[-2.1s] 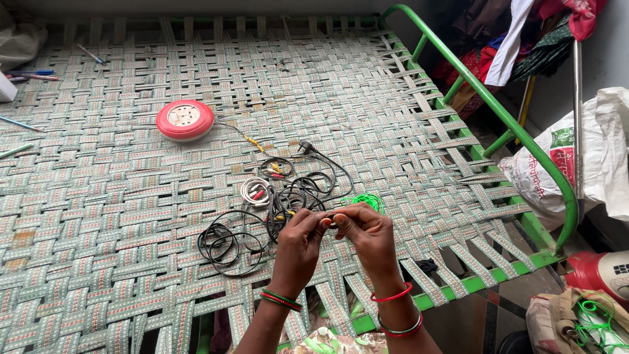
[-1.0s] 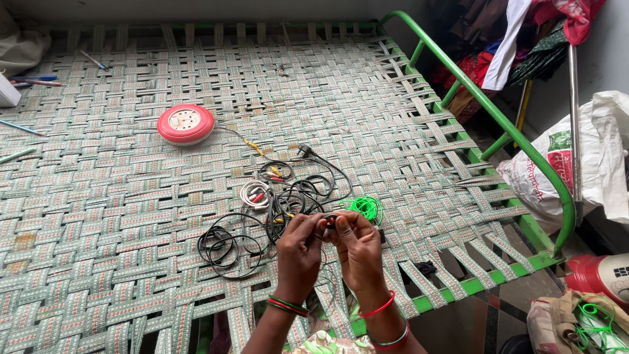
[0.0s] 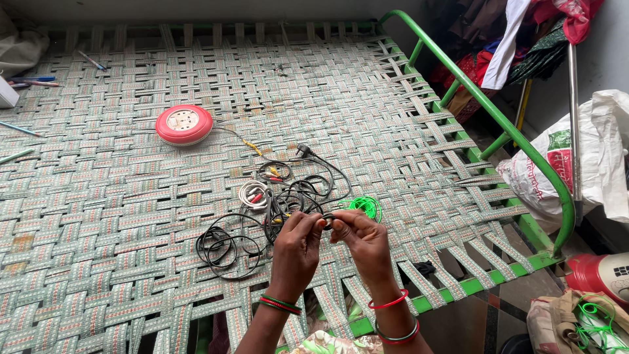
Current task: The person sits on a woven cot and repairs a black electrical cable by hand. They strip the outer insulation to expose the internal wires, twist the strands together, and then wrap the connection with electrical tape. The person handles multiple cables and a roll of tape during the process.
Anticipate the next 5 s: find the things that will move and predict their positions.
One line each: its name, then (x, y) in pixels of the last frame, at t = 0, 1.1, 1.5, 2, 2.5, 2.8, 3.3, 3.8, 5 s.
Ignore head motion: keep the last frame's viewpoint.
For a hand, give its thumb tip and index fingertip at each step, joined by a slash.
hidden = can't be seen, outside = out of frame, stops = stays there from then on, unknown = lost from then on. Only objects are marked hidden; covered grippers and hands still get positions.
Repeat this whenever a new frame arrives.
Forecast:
right hand: (335, 224)/(331, 213) (337, 221)/(334, 213) (338, 223)/(333, 215) (336, 222)/(333, 215) (337, 223)/(334, 208) (346, 213)/(341, 207) (341, 220)/(337, 214) (347, 217)/(344, 216) (331, 227)/(326, 217)

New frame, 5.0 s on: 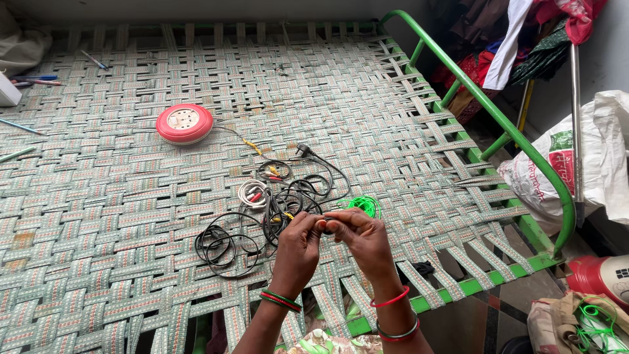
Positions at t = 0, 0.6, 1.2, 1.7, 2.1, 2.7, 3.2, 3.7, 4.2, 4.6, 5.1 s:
right hand: (331, 224)/(326, 215) (339, 222)/(330, 218) (335, 220)/(330, 217) (338, 218)/(332, 218) (336, 216)/(332, 211) (341, 217)/(335, 214) (335, 222)/(329, 217) (335, 222)/(329, 218) (337, 219)/(332, 216) (345, 212)/(339, 211) (340, 213)/(334, 210)

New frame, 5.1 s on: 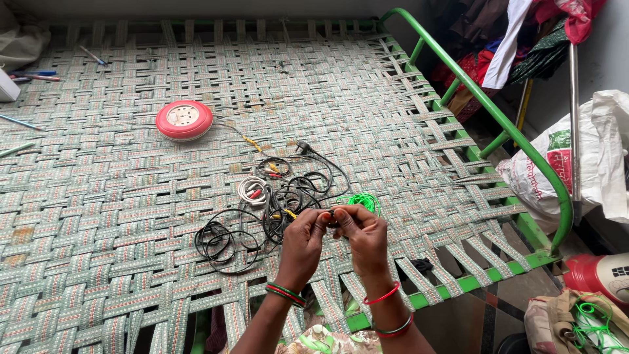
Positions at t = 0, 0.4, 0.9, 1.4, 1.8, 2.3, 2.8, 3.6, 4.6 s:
thin black cable coil: (332, 218) (327, 224) (326, 221) (332, 216) (334, 218) (332, 225) (322, 222) (309, 218) (313, 206)
left hand: (328, 216)/(330, 217) (322, 219)/(323, 218) (319, 218)/(322, 218) (327, 217)/(330, 211) (330, 219)/(335, 212) (326, 223)/(330, 218) (317, 219)/(323, 217) (302, 213)/(307, 209) (307, 206)/(309, 200)
right hand: (340, 212)/(334, 209) (335, 219)/(327, 215) (336, 218)/(329, 214) (344, 213)/(339, 211) (342, 212)/(338, 209) (341, 218)/(333, 217) (333, 220)/(329, 214) (315, 213)/(311, 207) (324, 204)/(320, 201)

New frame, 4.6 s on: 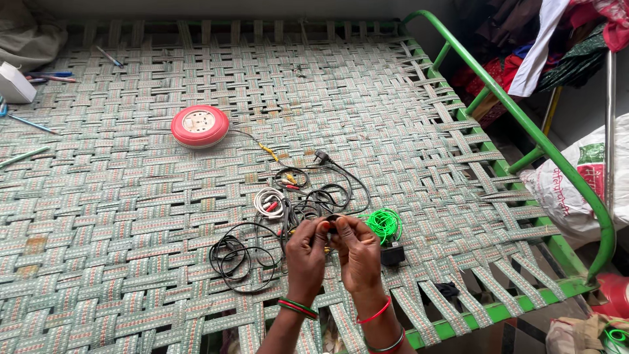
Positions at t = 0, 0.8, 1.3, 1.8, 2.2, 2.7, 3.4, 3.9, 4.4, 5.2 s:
thin black cable coil: (332, 224) (335, 229) (346, 223) (351, 227) (346, 228) (351, 224) (350, 228) (346, 229) stops
left hand: (326, 225)/(329, 218) (330, 231)/(331, 222) (340, 229)/(338, 217) (345, 227)/(346, 218) (338, 231)/(340, 222) (346, 231)/(346, 220) (346, 231)/(348, 220) (339, 233)/(342, 222) (340, 237)/(343, 225) (343, 242)/(340, 230)
right hand: (343, 221)/(339, 217) (342, 229)/(334, 222) (357, 224)/(352, 218) (357, 224)/(352, 216) (352, 228)/(345, 222) (363, 223)/(358, 217) (360, 226)/(356, 221) (354, 229)/(349, 222) (351, 233)/(348, 223) (360, 231)/(355, 226)

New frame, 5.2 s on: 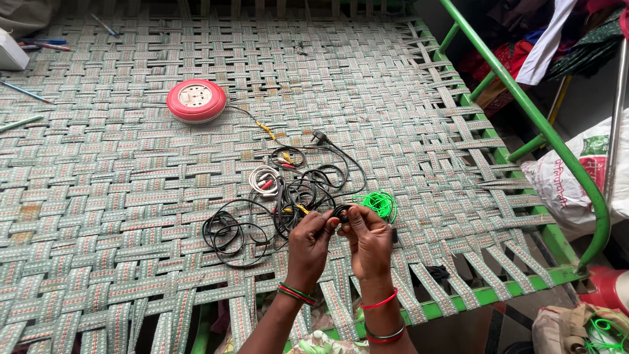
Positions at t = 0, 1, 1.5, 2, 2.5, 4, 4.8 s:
left hand: (336, 221)/(335, 210) (337, 222)/(337, 215) (330, 218)/(333, 214) (340, 220)/(342, 213) (338, 221)/(338, 214) (339, 215)/(349, 222) (333, 217)/(335, 220)
right hand: (355, 212)/(350, 207) (345, 220)/(340, 209) (346, 215)/(338, 213) (354, 214)/(349, 209) (350, 218)/(346, 210) (359, 215)/(352, 210) (344, 220)/(336, 213)

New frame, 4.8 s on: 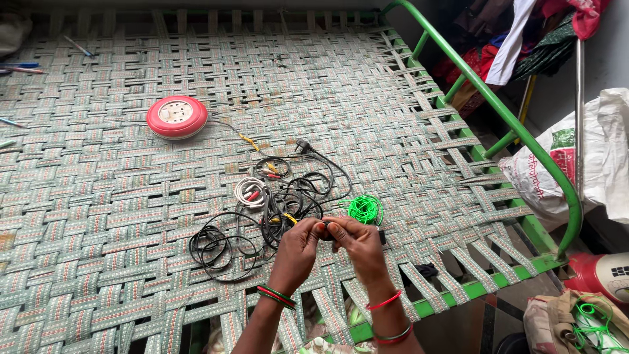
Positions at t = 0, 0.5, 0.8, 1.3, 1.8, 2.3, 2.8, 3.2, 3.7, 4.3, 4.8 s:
thin black cable coil: (326, 231) (339, 217) (339, 216) (330, 221) (324, 228) (329, 225) (331, 221) (332, 223) (330, 227) (323, 229) (333, 229)
left hand: (322, 225)/(324, 228) (322, 227)/(328, 216) (331, 234)/(331, 212) (323, 224)/(324, 209) (317, 228)/(320, 219) (324, 227)/(327, 223) (322, 227)/(322, 219) (324, 233)/(325, 219) (326, 232)/(329, 227) (319, 228)/(320, 224) (326, 226)/(328, 222)
right hand: (333, 227)/(325, 221) (347, 213)/(345, 207) (349, 212)/(346, 206) (337, 218)/(335, 211) (333, 228)/(327, 223) (337, 222)/(332, 216) (339, 219)/(336, 212) (342, 221)/(339, 215) (339, 226)/(335, 222) (329, 229)/(324, 223) (339, 230)/(336, 222)

